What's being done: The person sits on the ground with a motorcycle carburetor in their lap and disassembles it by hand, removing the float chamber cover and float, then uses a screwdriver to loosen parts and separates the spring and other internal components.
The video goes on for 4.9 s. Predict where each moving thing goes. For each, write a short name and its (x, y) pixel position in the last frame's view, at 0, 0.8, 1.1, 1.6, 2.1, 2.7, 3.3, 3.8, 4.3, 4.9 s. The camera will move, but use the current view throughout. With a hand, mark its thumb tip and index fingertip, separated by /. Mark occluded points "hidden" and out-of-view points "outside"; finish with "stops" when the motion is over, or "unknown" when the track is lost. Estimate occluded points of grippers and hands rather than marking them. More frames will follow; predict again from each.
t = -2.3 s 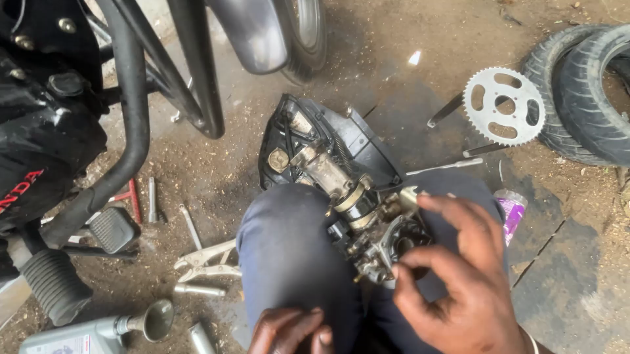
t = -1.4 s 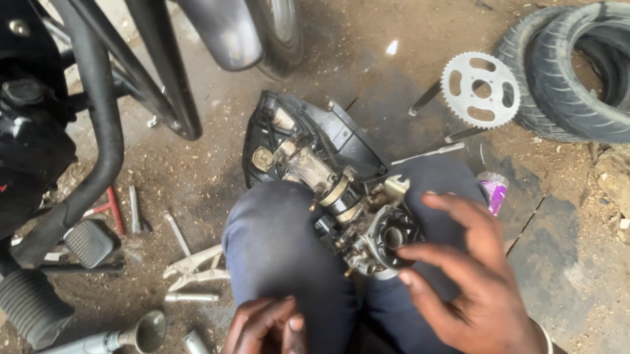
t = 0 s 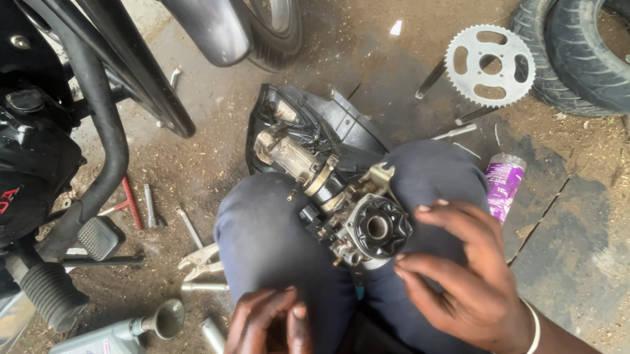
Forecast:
left hand: (297, 298)/(290, 293) (294, 300)/(286, 294) (293, 303)/(284, 294) (292, 302)/(284, 294) (290, 305)/(283, 295) (288, 303)/(281, 293) (378, 278)/(386, 253) (375, 286)/(387, 257) (398, 283)/(403, 252) (397, 276)/(402, 251)
right hand: (396, 267)/(403, 261) (399, 265)/(391, 248) (396, 263)/(394, 247) (393, 266)/(392, 250) (390, 266)/(393, 254) (403, 265)/(409, 251) (399, 268)/(410, 253) (414, 254)/(417, 243) (408, 256)/(417, 239) (407, 255)/(417, 226)

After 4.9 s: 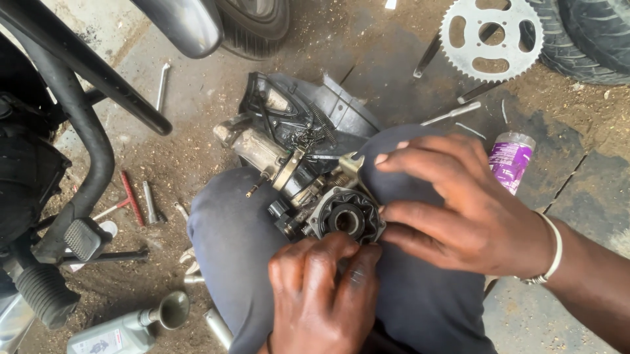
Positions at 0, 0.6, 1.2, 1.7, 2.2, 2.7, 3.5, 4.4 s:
motorcycle carburetor: (312, 199) (310, 199) (311, 200) (321, 200) (330, 199) (335, 203) (333, 201) (327, 204)
left hand: (371, 272)/(373, 246) (369, 268)/(370, 245) (373, 260)/(363, 246) (349, 218)/(351, 188) (355, 225)/(365, 194) (338, 227)/(342, 197) (329, 233)/(339, 196) (325, 261)/(329, 227)
right hand: (386, 248)/(393, 218) (386, 249)/(387, 220) (382, 257)/(384, 211) (385, 269)/(383, 212) (385, 275)/(383, 204) (385, 286)/(376, 204) (379, 284)/(368, 202) (382, 290)/(362, 197)

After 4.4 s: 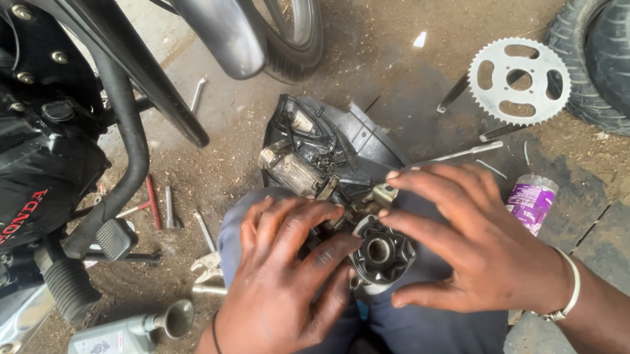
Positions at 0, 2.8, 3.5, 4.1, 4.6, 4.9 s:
long coil spring: hidden (574, 212) (429, 251) (413, 249) (404, 253) (394, 250)
right hand: (399, 310)/(386, 218) (555, 222)/(560, 194) (403, 277)/(394, 247) (390, 284)/(379, 229) (445, 279)/(452, 252) (423, 267)/(431, 242)

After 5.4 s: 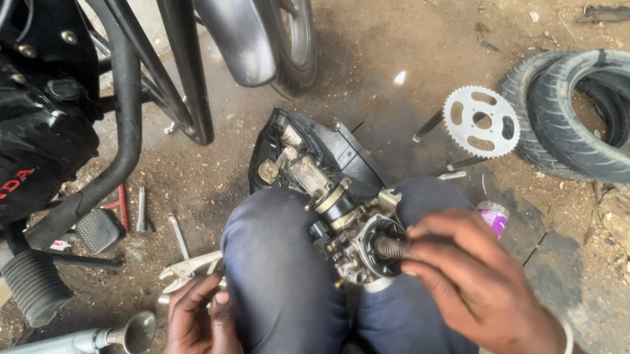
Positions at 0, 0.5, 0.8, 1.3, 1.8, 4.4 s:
long coil spring: (396, 249) (382, 245) (378, 245) (394, 234) (409, 244) hidden
left hand: (221, 294)/(213, 281) (220, 292)/(211, 280) (217, 293)/(209, 279) (217, 292)/(211, 280) (217, 300)/(210, 287) (199, 352)/(187, 347)
right hand: (408, 270)/(411, 249) (398, 270)/(388, 249) (394, 266)/(383, 249) (427, 247)/(413, 229) (455, 259)/(441, 242) (285, 180)/(283, 158)

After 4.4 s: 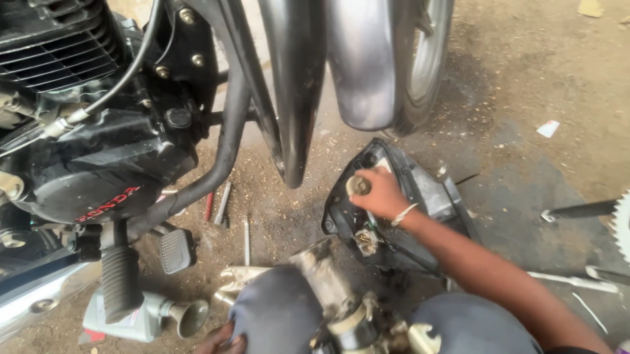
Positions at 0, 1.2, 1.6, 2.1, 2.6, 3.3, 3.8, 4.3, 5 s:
motorcycle carburetor: (349, 325) (407, 297) (412, 309) (417, 319) (427, 326) (448, 345) (454, 343) (453, 347) (457, 352)
left hand: (233, 332)/(225, 321) outside/(389, 310) outside/(401, 332) outside/(416, 336) outside/(420, 330) outside/(421, 327) outside/(428, 322) outside/(433, 324) outside/(423, 323)

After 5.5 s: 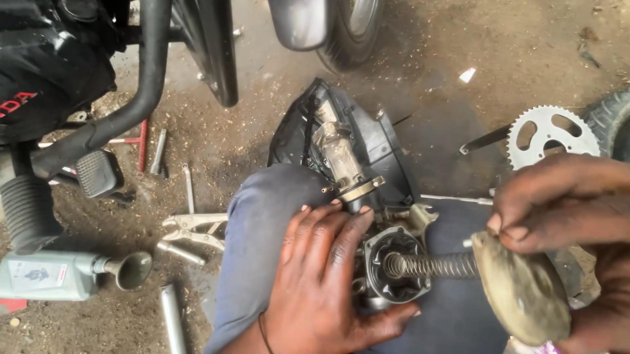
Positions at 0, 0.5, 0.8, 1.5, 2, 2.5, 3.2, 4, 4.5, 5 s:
motorcycle carburetor: (374, 231) (352, 225) (369, 284) stops
round metal carburetor cover: (520, 288) (607, 243) (601, 225) (563, 213) (530, 154) (499, 158) (499, 145) (457, 161) (445, 169) (451, 182)
left hand: (409, 314)/(362, 214) (400, 310)/(354, 219) (474, 319)/(438, 236) (456, 272)/(448, 216) (502, 201)/(442, 163) (449, 161)/(425, 138) (448, 164)/(429, 123) (447, 148)/(463, 110) (423, 185)/(458, 150) (432, 178)/(455, 165)
right hand: (543, 312)/(516, 230) outside outside/(588, 196) outside/(558, 202) outside/(491, 130) (593, 160)/(481, 140) (590, 131)/(475, 129) (500, 130)/(447, 131) (464, 152)/(432, 122) (469, 151)/(431, 131)

